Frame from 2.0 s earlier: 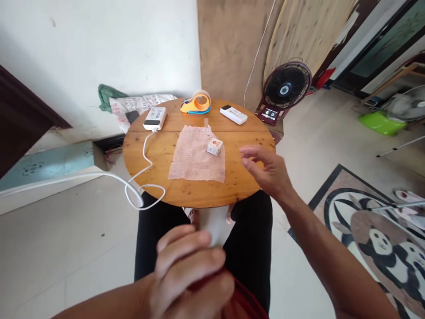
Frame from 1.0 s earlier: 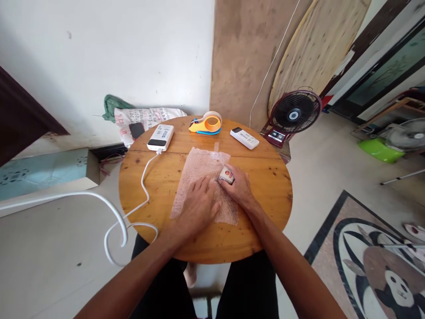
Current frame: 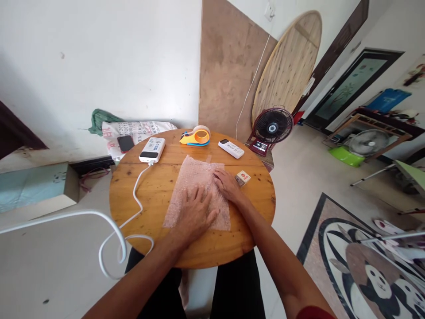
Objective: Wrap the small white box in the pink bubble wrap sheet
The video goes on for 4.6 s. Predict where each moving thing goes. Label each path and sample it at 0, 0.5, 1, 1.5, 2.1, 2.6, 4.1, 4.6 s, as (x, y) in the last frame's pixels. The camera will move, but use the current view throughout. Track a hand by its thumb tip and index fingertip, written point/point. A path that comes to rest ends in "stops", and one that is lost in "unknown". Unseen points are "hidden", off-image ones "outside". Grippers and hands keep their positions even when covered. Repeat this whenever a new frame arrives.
small white box: (243, 178) (243, 178) (243, 178) (243, 178) (240, 176) (237, 168) (208, 187) (207, 186)
pink bubble wrap sheet: (199, 192) (199, 191) (203, 191) (206, 192) (208, 193) (203, 191) (208, 195) (208, 196)
left hand: (216, 209)/(213, 194) (215, 213)/(213, 202) (217, 214)/(215, 204) (219, 208)/(216, 191) (223, 207)/(218, 190) (223, 205)/(218, 189) (190, 189)/(196, 185) (191, 188)/(196, 185)
right hand: (215, 178)/(211, 173) (216, 179)/(213, 172) (221, 180)/(216, 174) (222, 179)/(219, 171) (235, 179)/(240, 165) (233, 171)/(239, 159) (211, 194)/(207, 183) (210, 194)/(207, 182)

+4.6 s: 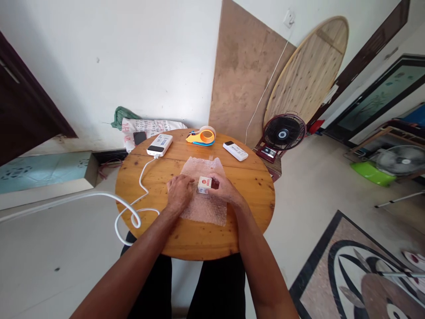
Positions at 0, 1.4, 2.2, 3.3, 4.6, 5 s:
pink bubble wrap sheet: (203, 193) (202, 189) (206, 175) (208, 177) (198, 175) (198, 176)
left hand: (189, 183)/(195, 182) (188, 213)/(188, 217) (198, 175)/(200, 173) (204, 178)/(202, 176) (181, 180)/(172, 175) (188, 182)/(184, 184)
right hand: (206, 191)/(205, 180) (205, 192)/(204, 179) (213, 182)/(213, 179) (216, 180)/(218, 181) (202, 186)/(203, 184) (203, 186)/(200, 182)

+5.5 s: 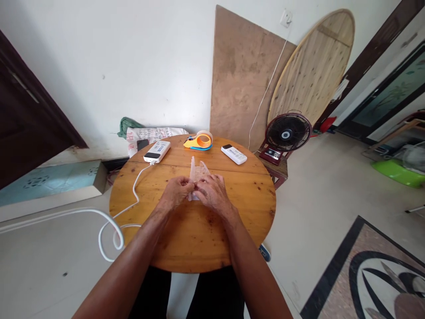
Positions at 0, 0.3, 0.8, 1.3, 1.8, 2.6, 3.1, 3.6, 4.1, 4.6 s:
left hand: (195, 185)/(193, 187) (194, 191)/(198, 192) (199, 190)/(197, 194) (198, 191)/(201, 190) (198, 191)/(203, 191) (194, 190)/(196, 180) (195, 190)/(198, 190) stops
right hand: (195, 193)/(194, 187) (201, 193)/(198, 176) (218, 184)/(216, 179) (213, 186)/(214, 188) (205, 180)/(207, 181) (199, 192)/(198, 177) (206, 193)/(199, 175) (214, 176)/(213, 173) (210, 169)/(201, 161) (203, 173)/(206, 161)

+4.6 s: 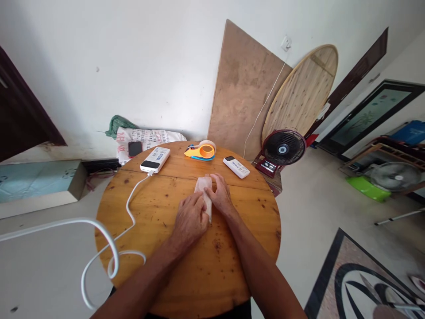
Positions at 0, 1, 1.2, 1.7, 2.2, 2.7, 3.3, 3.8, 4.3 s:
pink bubble wrap sheet: (205, 194) (204, 192) (204, 192) (204, 192) (205, 191) (207, 194) (204, 207) (202, 217) (204, 218)
left hand: (201, 213)/(205, 212) (202, 214)/(214, 205) (202, 214)/(213, 205) (201, 214)/(213, 205) (202, 211)/(212, 204) (201, 210)/(205, 203) (202, 208)/(200, 190) (194, 214)/(202, 207) (196, 220)/(202, 206)
right hand: (208, 188)/(211, 175) (207, 186)/(208, 188) (207, 186)/(209, 187) (206, 187)/(209, 191) (208, 188)/(208, 187) (209, 195)/(208, 196) (210, 210)/(200, 202) (208, 226)/(202, 206) (211, 221)/(202, 207)

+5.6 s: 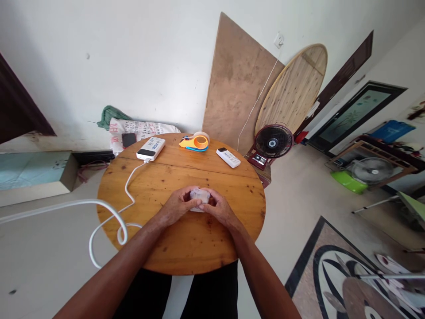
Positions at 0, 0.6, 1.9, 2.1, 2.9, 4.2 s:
left hand: (202, 200)/(203, 191) (200, 198)/(201, 189) (196, 189)/(201, 188) (195, 187)/(199, 188) (195, 191)/(197, 178) (194, 191)/(201, 186)
right hand: (200, 206)/(200, 190) (202, 202)/(199, 190) (202, 200)/(200, 185) (203, 200)/(199, 186) (203, 195)/(198, 188) (202, 196)/(201, 185)

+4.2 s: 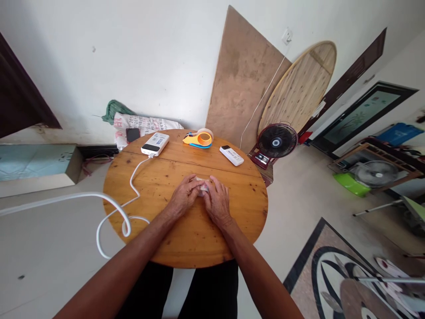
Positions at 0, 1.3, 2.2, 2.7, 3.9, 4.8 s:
right hand: (206, 192)/(205, 182) (204, 193)/(203, 182) (204, 194)/(203, 182) (205, 194)/(204, 183) (205, 193)/(209, 175) (204, 195)/(209, 174)

